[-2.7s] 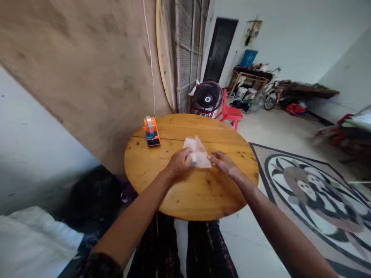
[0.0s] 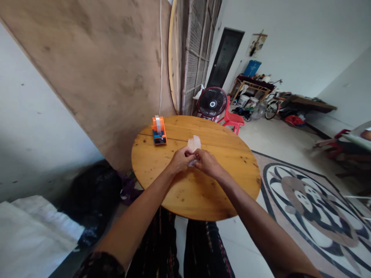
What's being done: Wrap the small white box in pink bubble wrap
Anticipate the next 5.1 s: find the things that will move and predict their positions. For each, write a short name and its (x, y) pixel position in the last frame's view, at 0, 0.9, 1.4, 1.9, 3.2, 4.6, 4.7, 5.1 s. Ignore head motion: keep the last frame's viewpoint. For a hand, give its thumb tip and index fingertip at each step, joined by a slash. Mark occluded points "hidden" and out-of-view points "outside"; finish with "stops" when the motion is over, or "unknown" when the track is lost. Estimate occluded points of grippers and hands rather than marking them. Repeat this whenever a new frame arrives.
right hand: (197, 163)/(193, 157) (199, 154)/(195, 153) (200, 153)/(197, 152) (199, 154)/(194, 153) (191, 134)/(193, 136) (190, 141)/(194, 141) (190, 141)/(194, 141) (191, 136)/(194, 139)

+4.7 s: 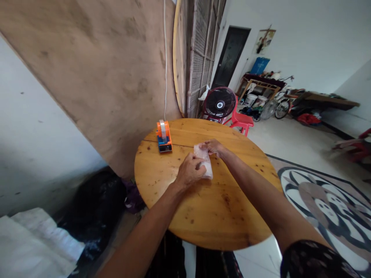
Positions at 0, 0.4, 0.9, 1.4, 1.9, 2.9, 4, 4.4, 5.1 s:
pink bubble wrap: (203, 160) (204, 159) (204, 159) (204, 166) (200, 170) (201, 172) (205, 175) (205, 174) (207, 177)
left hand: (202, 167)/(205, 161) (202, 167)/(205, 161) (201, 167)/(203, 162) (200, 166)/(199, 155) (202, 169)/(204, 161) (200, 178)/(207, 164) (208, 171)/(209, 169) (208, 174)/(213, 165) (211, 180)/(212, 170)
right hand: (198, 147)/(202, 147) (199, 142)/(202, 146) (202, 143)/(203, 146) (206, 159)/(205, 162) (205, 173)/(199, 172) (208, 182)/(200, 174) (205, 178)/(205, 159) (206, 175)/(209, 154) (214, 166)/(212, 158)

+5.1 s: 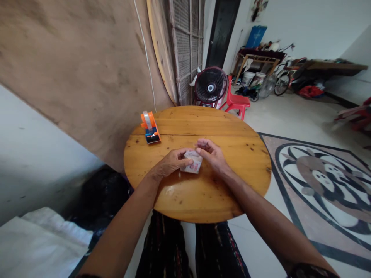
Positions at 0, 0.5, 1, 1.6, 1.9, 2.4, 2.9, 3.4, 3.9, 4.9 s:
small white box with red print: (192, 161) (193, 161) (193, 163) (191, 162) (190, 163) (189, 158) (190, 157) (193, 153) stops
left hand: (194, 163)/(197, 153) (194, 163)/(198, 153) (194, 159)/(195, 153) (192, 155)/(193, 153) (191, 154)/(193, 154) (188, 150)/(191, 151) (188, 149)/(191, 148) (188, 154)/(187, 144) (189, 160)/(190, 145) (189, 160)/(189, 145)
right hand: (197, 150)/(197, 142) (199, 148)/(198, 148) (196, 153)/(193, 155) (195, 156)/(192, 157) (194, 158)/(189, 158) (198, 157)/(194, 148) (189, 165)/(193, 143) (193, 160)/(195, 144) (196, 161)/(198, 142) (198, 160)/(198, 143)

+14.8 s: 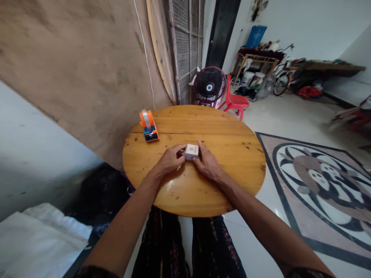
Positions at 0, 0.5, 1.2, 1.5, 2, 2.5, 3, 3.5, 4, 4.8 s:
left hand: (182, 158)/(189, 146) (182, 158)/(189, 145) (184, 160)/(188, 143) (185, 160)/(187, 142) (187, 161)/(186, 139) (184, 162)/(188, 139) (183, 162)/(189, 140) (184, 162)/(190, 141) (186, 162)/(191, 148) (186, 162)/(190, 151)
right hand: (195, 158)/(197, 140) (195, 159)/(198, 141) (195, 159)/(196, 141) (194, 160)/(195, 141) (194, 160)/(195, 141) (193, 155)/(193, 144) (201, 142)/(199, 139) (197, 147)/(193, 142) (195, 141)/(196, 144) (194, 145)/(195, 147)

